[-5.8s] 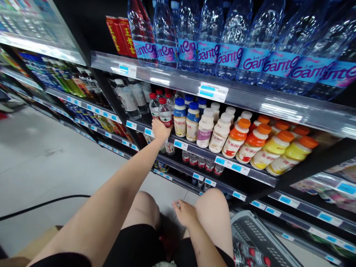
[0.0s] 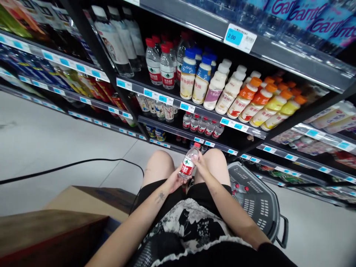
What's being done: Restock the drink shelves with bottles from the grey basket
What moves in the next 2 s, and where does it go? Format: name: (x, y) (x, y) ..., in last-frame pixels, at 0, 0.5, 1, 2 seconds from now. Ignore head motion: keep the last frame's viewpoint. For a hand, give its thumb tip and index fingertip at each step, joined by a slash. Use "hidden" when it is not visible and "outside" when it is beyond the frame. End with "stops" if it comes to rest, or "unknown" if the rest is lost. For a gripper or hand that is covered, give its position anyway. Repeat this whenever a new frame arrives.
red-capped water bottle: (190, 162) (195, 161) stops
left hand: (185, 162)/(191, 171) (198, 175)/(195, 171) (200, 179)/(197, 171) (200, 180)/(198, 170)
right hand: (191, 158)/(193, 151) (198, 148)/(194, 151) (205, 148)/(196, 151) (201, 151)/(197, 153)

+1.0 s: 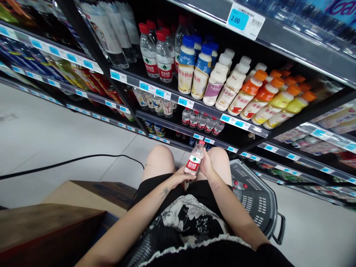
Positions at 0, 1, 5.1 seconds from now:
right hand: (203, 146)/(194, 149) (199, 149)/(195, 151) (233, 176)/(234, 179)

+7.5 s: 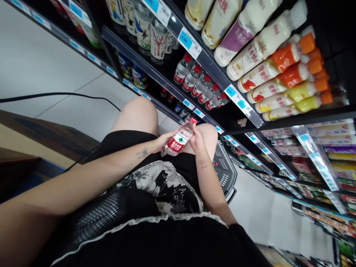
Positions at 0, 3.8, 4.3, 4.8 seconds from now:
red-capped water bottle: (180, 138) (221, 108) stops
left hand: (178, 130)/(185, 142) (169, 130)/(175, 135) (158, 122)/(166, 129) (161, 127)/(163, 132)
right hand: (192, 123)/(187, 123) (214, 154)/(220, 149) unknown

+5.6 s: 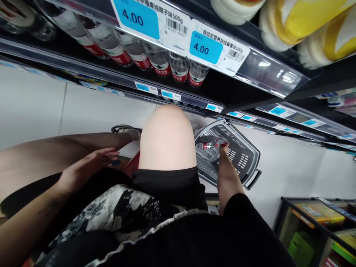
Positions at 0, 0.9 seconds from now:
left hand: (100, 153)/(114, 150) (77, 165)/(108, 151)
right hand: (221, 143)/(224, 143) (232, 218)/(241, 207)

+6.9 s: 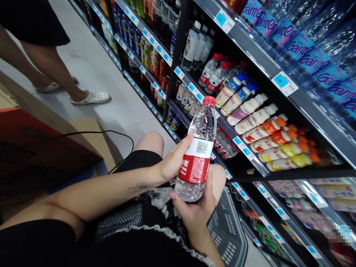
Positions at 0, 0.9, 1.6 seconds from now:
red-capped water bottle: (197, 151) (190, 146) (196, 142)
left hand: (194, 131)/(210, 143) (200, 140)/(197, 137) (196, 120)/(196, 136)
right hand: (172, 192)/(211, 169) (197, 184)/(195, 181) (195, 165)/(183, 167)

